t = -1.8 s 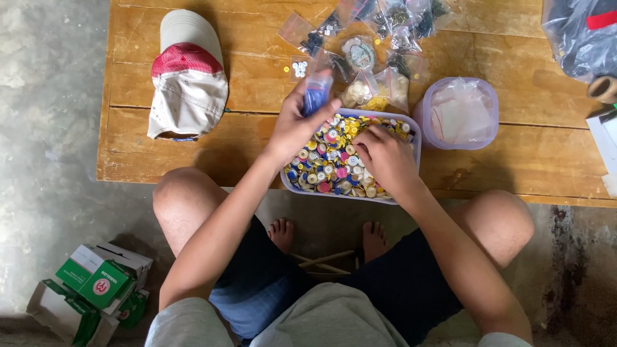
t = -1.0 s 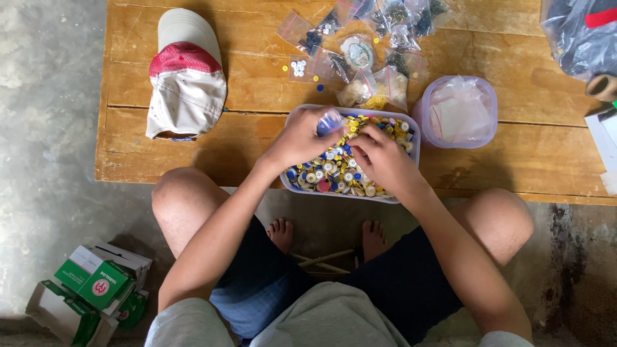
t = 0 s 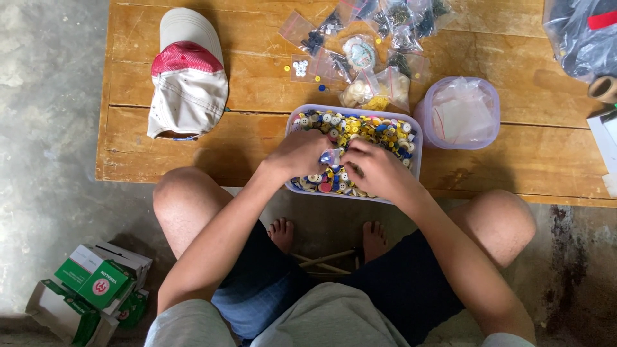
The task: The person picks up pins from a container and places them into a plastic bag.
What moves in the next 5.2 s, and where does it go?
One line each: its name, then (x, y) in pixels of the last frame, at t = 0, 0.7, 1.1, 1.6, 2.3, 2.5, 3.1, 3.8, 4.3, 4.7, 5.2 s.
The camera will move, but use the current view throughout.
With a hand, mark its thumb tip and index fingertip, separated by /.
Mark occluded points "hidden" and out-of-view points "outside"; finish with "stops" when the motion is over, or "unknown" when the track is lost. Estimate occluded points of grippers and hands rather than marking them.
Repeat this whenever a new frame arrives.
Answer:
small zip bag of blue buttons: (330, 158) (333, 166) (337, 168) (338, 164) (340, 165) (339, 146) (335, 125) (349, 138) stops
blue button: hidden hidden hidden hidden (349, 149) (353, 151) (362, 133) (370, 127) (364, 132) (361, 135) hidden
left hand: (327, 170)/(327, 155) (331, 186)/(331, 169) (334, 184)/(332, 168) (335, 173)/(338, 164) (341, 173)/(342, 164) (349, 155)/(351, 149) (358, 137)/(351, 138) (360, 143)/(363, 130) (365, 153)/(360, 133) (364, 155)/(359, 132) (360, 155)/(358, 132)
right hand: (347, 165)/(344, 165) (348, 160)/(347, 162) (355, 150)/(355, 153) (356, 152)/(356, 153) (358, 152)/(354, 149) (358, 147)/(359, 144) (358, 144)/(360, 127) (371, 134)/(371, 121) (368, 137)/(365, 125) (366, 138)/(363, 128) (367, 139)/(361, 136)

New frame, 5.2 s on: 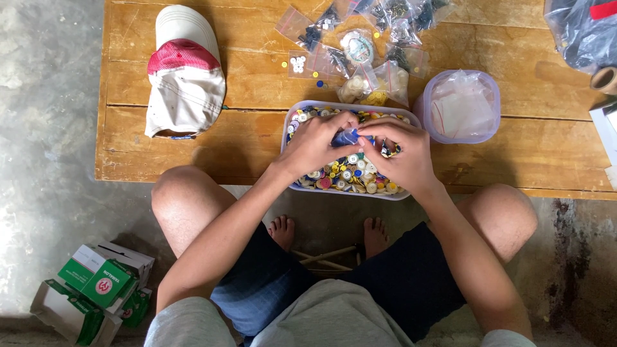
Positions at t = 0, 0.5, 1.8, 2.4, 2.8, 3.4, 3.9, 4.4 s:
small zip bag of blue buttons: (346, 137) (345, 139) (343, 148) (342, 147) (343, 145) (340, 138) (338, 127) (336, 135)
blue button: hidden hidden hidden hidden hidden hidden (356, 131) (373, 121)
left hand: (358, 151)/(356, 128) (356, 152)/(355, 130) (343, 153)/(350, 144) (338, 153)/(349, 144) (336, 152)/(348, 140) (335, 143)/(348, 135) (350, 135)/(356, 128) (342, 142)/(349, 138)
right hand: (365, 136)/(359, 133) (362, 139)/(355, 139) (363, 151)/(355, 149) (354, 156)/(350, 151) (361, 150)/(356, 142) (359, 153)/(351, 148) (358, 139)/(352, 127) (376, 126)/(374, 119)

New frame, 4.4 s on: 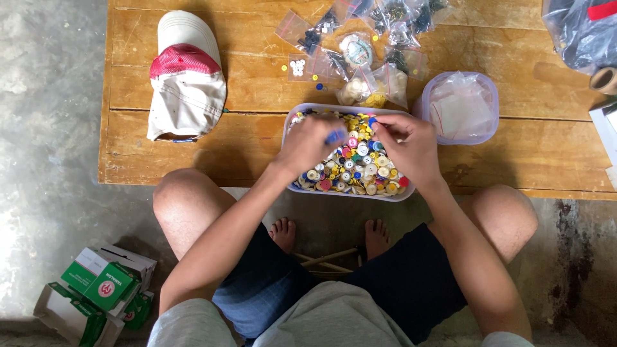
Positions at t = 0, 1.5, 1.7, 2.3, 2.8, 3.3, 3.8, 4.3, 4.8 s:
small zip bag of blue buttons: (335, 136) (342, 147) (342, 147) (340, 145) (335, 123) (334, 121) (341, 127) (344, 135) (345, 135)
blue button: hidden (370, 149) (371, 148) (364, 136) (360, 135) (363, 125) (371, 118) (360, 129) (355, 132)
left hand: (341, 143)/(348, 139) (333, 154)/(351, 141) (335, 154)/(352, 140) (340, 157)/(353, 145) (352, 135)/(351, 122) (354, 126)/(349, 116) (359, 130)/(362, 122) (367, 148)/(367, 122) (364, 151)/(364, 119)
right hand: (375, 126)/(373, 120) (369, 154)/(367, 148) (367, 152)/(365, 147) (369, 139)/(365, 132) (365, 142)/(361, 135) (361, 130)/(363, 124) (375, 119)/(376, 112) (366, 133)/(366, 122) (375, 133)/(360, 115)

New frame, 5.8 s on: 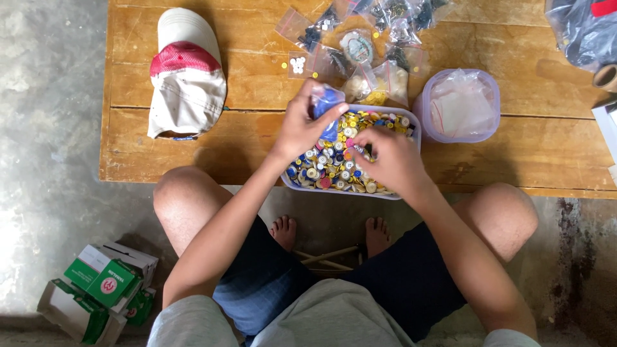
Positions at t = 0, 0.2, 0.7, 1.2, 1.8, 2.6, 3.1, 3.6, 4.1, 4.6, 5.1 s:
small zip bag of blue buttons: (328, 108) (319, 109) (342, 133) (341, 124) (326, 110) (326, 102) (329, 107) (332, 101) (322, 94) (332, 107) (352, 121)
blue button: hidden hidden hidden hidden hidden hidden hidden hidden (334, 153) (361, 129) (377, 112)
left hand: (348, 108)/(335, 100) (328, 92)/(333, 103) (355, 137)/(365, 128) (355, 131)/(353, 114) (338, 99)/(342, 101) (335, 96)/(339, 95) (339, 94)/(343, 110) (342, 101)/(341, 106) (332, 96)/(331, 97) (342, 107)/(338, 106) (364, 124)/(364, 111)
right hand: (352, 150)/(354, 145) (353, 151)/(352, 149) (369, 123)/(372, 118) (365, 129)/(358, 114) (353, 158)/(354, 156) (345, 156)/(344, 141) (346, 155)/(345, 143) (325, 166)/(328, 151) (333, 154)/(329, 150) (363, 134)/(351, 129) (383, 114)/(365, 94)

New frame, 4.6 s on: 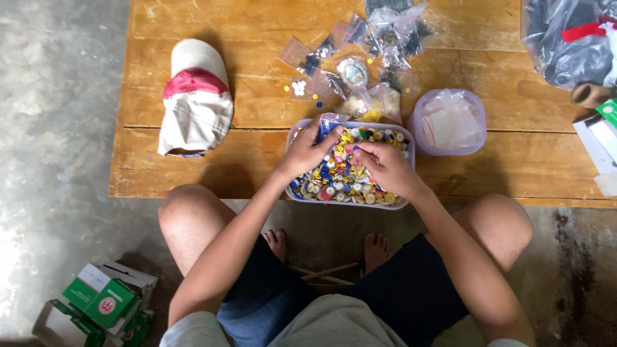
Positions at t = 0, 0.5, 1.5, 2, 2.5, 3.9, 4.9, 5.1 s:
small zip bag of blue buttons: (330, 129) (348, 140) (358, 139) (358, 142) (364, 147) (338, 108) stops
small clear zip bag: hidden hidden hidden hidden hidden hidden (398, 120) (364, 148)
blue button: (357, 148) (371, 133) hidden hidden hidden hidden hidden hidden
left hand: (339, 129)/(335, 128) (359, 144)/(359, 132) (361, 146)/(368, 133) (355, 140)/(364, 137) (359, 139)/(370, 127) (342, 129)/(339, 115) (374, 147)/(372, 118) (370, 146)/(374, 135)
right hand: (359, 153)/(348, 149) (376, 134)/(359, 117) (374, 143)/(360, 119) (374, 139)/(380, 124) (382, 133)/(380, 135) (360, 117)/(365, 115) (411, 123)/(406, 122) (372, 143)/(368, 141)

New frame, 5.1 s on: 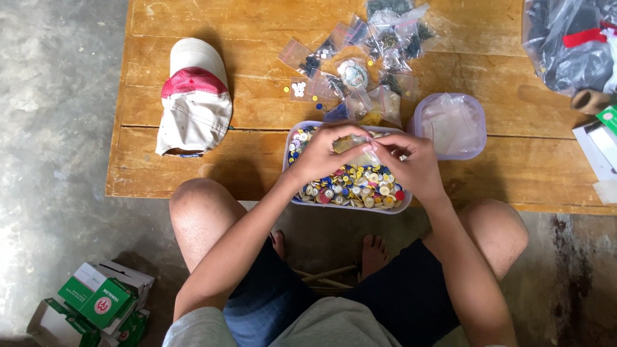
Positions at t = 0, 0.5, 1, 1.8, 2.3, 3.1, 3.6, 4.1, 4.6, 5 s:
small clear zip bag: (364, 150) (362, 146) (363, 144) (352, 155) (337, 132) (338, 138) (338, 132) (339, 142) (336, 141) (334, 147)
left hand: (371, 149)/(375, 138) (363, 137)/(370, 139) (363, 139)/(366, 141) (364, 147)/(363, 163) (353, 137)/(347, 134) (350, 144)/(339, 148) (353, 133)/(346, 134) (352, 146)/(341, 149) (350, 145)/(339, 147) (349, 167)/(335, 142)
right hand: (373, 146)/(369, 144) (376, 142)/(371, 134) (366, 147)/(373, 141) (362, 158)/(358, 150) (370, 163)/(363, 150) (353, 166)/(344, 155) (363, 151)/(355, 145) (358, 162)/(351, 162) stops

